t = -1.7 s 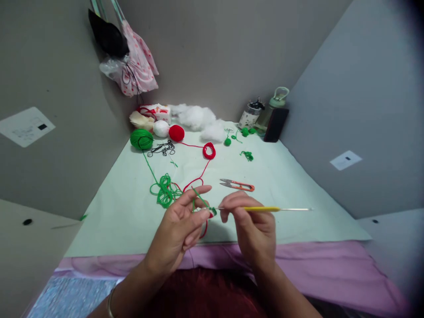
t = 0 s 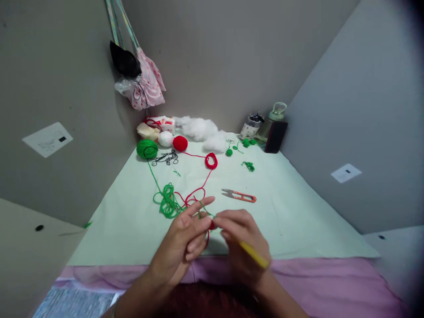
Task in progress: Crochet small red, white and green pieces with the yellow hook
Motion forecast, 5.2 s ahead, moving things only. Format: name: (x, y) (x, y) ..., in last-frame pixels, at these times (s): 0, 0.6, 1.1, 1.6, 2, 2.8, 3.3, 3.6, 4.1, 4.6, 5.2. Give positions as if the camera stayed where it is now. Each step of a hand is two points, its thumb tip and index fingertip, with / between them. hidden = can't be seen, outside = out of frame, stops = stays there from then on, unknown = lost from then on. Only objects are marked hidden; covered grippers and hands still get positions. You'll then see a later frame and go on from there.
yellow crochet hook: (252, 253) (257, 232) (251, 208) (259, 243) (264, 223) (251, 215) (262, 227) (230, 263) (245, 246) (251, 216) (254, 254)
right hand: (223, 229)/(215, 221) (229, 223)/(220, 219) (233, 209)/(224, 212) (227, 230)/(215, 227) (235, 218)/(225, 218) (227, 211)/(219, 213) (235, 222)/(223, 220) (218, 232)/(208, 224) (219, 225)/(209, 221) (228, 212)/(220, 213) (226, 234)/(215, 228)

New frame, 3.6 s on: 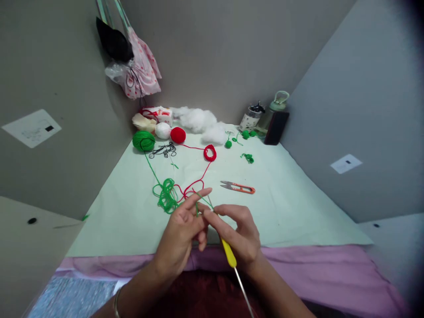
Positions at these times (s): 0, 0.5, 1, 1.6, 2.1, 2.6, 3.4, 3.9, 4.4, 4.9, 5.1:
yellow crochet hook: (229, 253) (243, 236) (250, 206) (253, 244) (240, 244) (229, 250) (246, 196) (228, 255) (249, 206) (250, 207) (256, 208)
left hand: (217, 210)/(212, 191) (218, 211)/(211, 188) (216, 210)/(215, 194) (209, 208)/(207, 192) (213, 207)/(212, 191) (215, 208)/(213, 190) (212, 209)/(213, 197) (213, 209)/(206, 187) (213, 208)/(210, 191) (213, 209)/(208, 190) (209, 205)/(205, 196)
right hand: (216, 223)/(206, 215) (217, 216)/(207, 212) (226, 203)/(219, 204) (225, 225)/(213, 219) (220, 219)/(209, 214) (217, 218)/(207, 212) (234, 197)/(224, 203) (213, 225)/(202, 217) (225, 203)/(215, 203) (227, 205)/(220, 205) (234, 205)/(225, 205)

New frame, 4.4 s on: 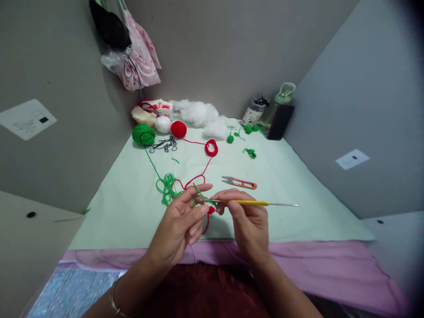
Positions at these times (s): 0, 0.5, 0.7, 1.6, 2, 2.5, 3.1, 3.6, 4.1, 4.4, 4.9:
yellow crochet hook: (252, 202) (253, 202) (259, 204) (259, 219) (266, 206) (266, 209) (262, 232) (263, 209) (271, 213) (270, 213) (268, 227)
left hand: (215, 204)/(212, 187) (214, 204)/(209, 185) (211, 201)/(206, 191) (222, 208)/(208, 183) (218, 206)/(210, 198) (218, 206)/(210, 205) (216, 204)/(205, 206) (220, 206)/(209, 197) (220, 204)/(209, 201) stops
right hand: (227, 199)/(217, 199) (229, 201)/(222, 200) (236, 201)/(226, 200) (232, 209)/(222, 206) (243, 201)/(233, 201) (241, 206)/(231, 205) (231, 216)/(220, 211) (235, 201)/(226, 200) (242, 207)/(232, 207) (241, 206)/(231, 206) (236, 214)/(225, 210)

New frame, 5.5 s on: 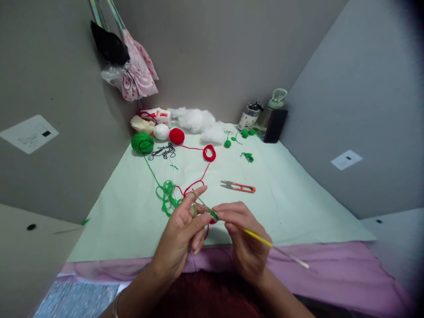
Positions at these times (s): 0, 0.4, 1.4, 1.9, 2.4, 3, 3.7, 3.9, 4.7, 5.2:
yellow crochet hook: (257, 237) (253, 201) (259, 210) (264, 207) (255, 199) (257, 258) (230, 252) (259, 211) (252, 200) (263, 239)
small red, white and green crochet piece: (213, 216) (214, 217) (211, 217) (205, 208) (214, 214) (209, 214) (204, 214) (206, 210) (212, 216) (205, 210)
left hand: (217, 210)/(206, 186) (212, 209)/(206, 189) (214, 210)/(206, 188) (211, 206)/(208, 193) (215, 209)/(212, 194) (214, 214)/(205, 191) (214, 209)/(210, 191) (210, 208)/(207, 194) (212, 210)/(211, 198) (207, 213)/(206, 197)
right hand: (226, 220)/(216, 215) (239, 201)/(229, 206) (234, 209)/(222, 214) (235, 205)/(224, 207) (240, 200)/(227, 205) (221, 230)/(210, 223) (216, 223)/(207, 215) (229, 209)/(220, 209) (237, 201)/(226, 205) (229, 225)/(215, 222)

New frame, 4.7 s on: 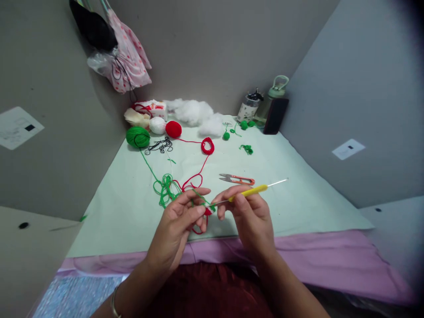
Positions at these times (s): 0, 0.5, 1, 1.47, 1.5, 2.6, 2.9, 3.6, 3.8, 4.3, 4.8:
yellow crochet hook: (250, 192) (262, 231) (263, 211) (252, 256) (251, 256) (260, 203) (250, 218) (249, 193) (253, 192) (260, 216) (255, 223)
small red, white and green crochet piece: (209, 209) (203, 203) (205, 205) (206, 206) (206, 205) (205, 205) (212, 208) (209, 206) (207, 206) (202, 205) (201, 200)
left hand: (209, 204)/(209, 191) (205, 206)/(203, 190) (208, 205)/(202, 188) (207, 203)/(202, 184) (206, 203)/(201, 185) (208, 202)/(205, 185) (214, 204)/(210, 185) (211, 203)/(209, 189) (210, 204)/(208, 189) (206, 207)/(202, 190) (203, 201)/(197, 185)
right hand: (235, 194)/(224, 198) (227, 218)/(212, 215) (233, 208)/(222, 207) (217, 224)/(206, 217) (218, 224)/(207, 217) (235, 202)/(227, 201) (218, 208)/(209, 204) (230, 194)/(223, 196) (234, 194)/(224, 197) (230, 213)/(218, 211) (222, 214)/(208, 214)

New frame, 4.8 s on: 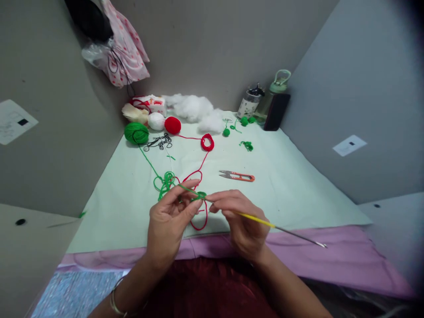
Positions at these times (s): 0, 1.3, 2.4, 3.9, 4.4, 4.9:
yellow crochet hook: (256, 219) (251, 190) (246, 225) (260, 199) (225, 234) (246, 195)
small red, white and green crochet piece: (201, 196) (206, 211) (210, 205) (202, 203) (205, 199) (216, 209)
left hand: (203, 198)/(197, 182) (212, 207)/(214, 184) (213, 197)/(208, 178) (211, 195)/(210, 181) (212, 195)/(210, 178) (217, 198)/(214, 178)
right hand: (222, 210)/(208, 210) (238, 191)/(230, 194) (221, 204)/(212, 200) (230, 196)/(222, 191) (214, 206)/(204, 199) (224, 191)/(214, 193)

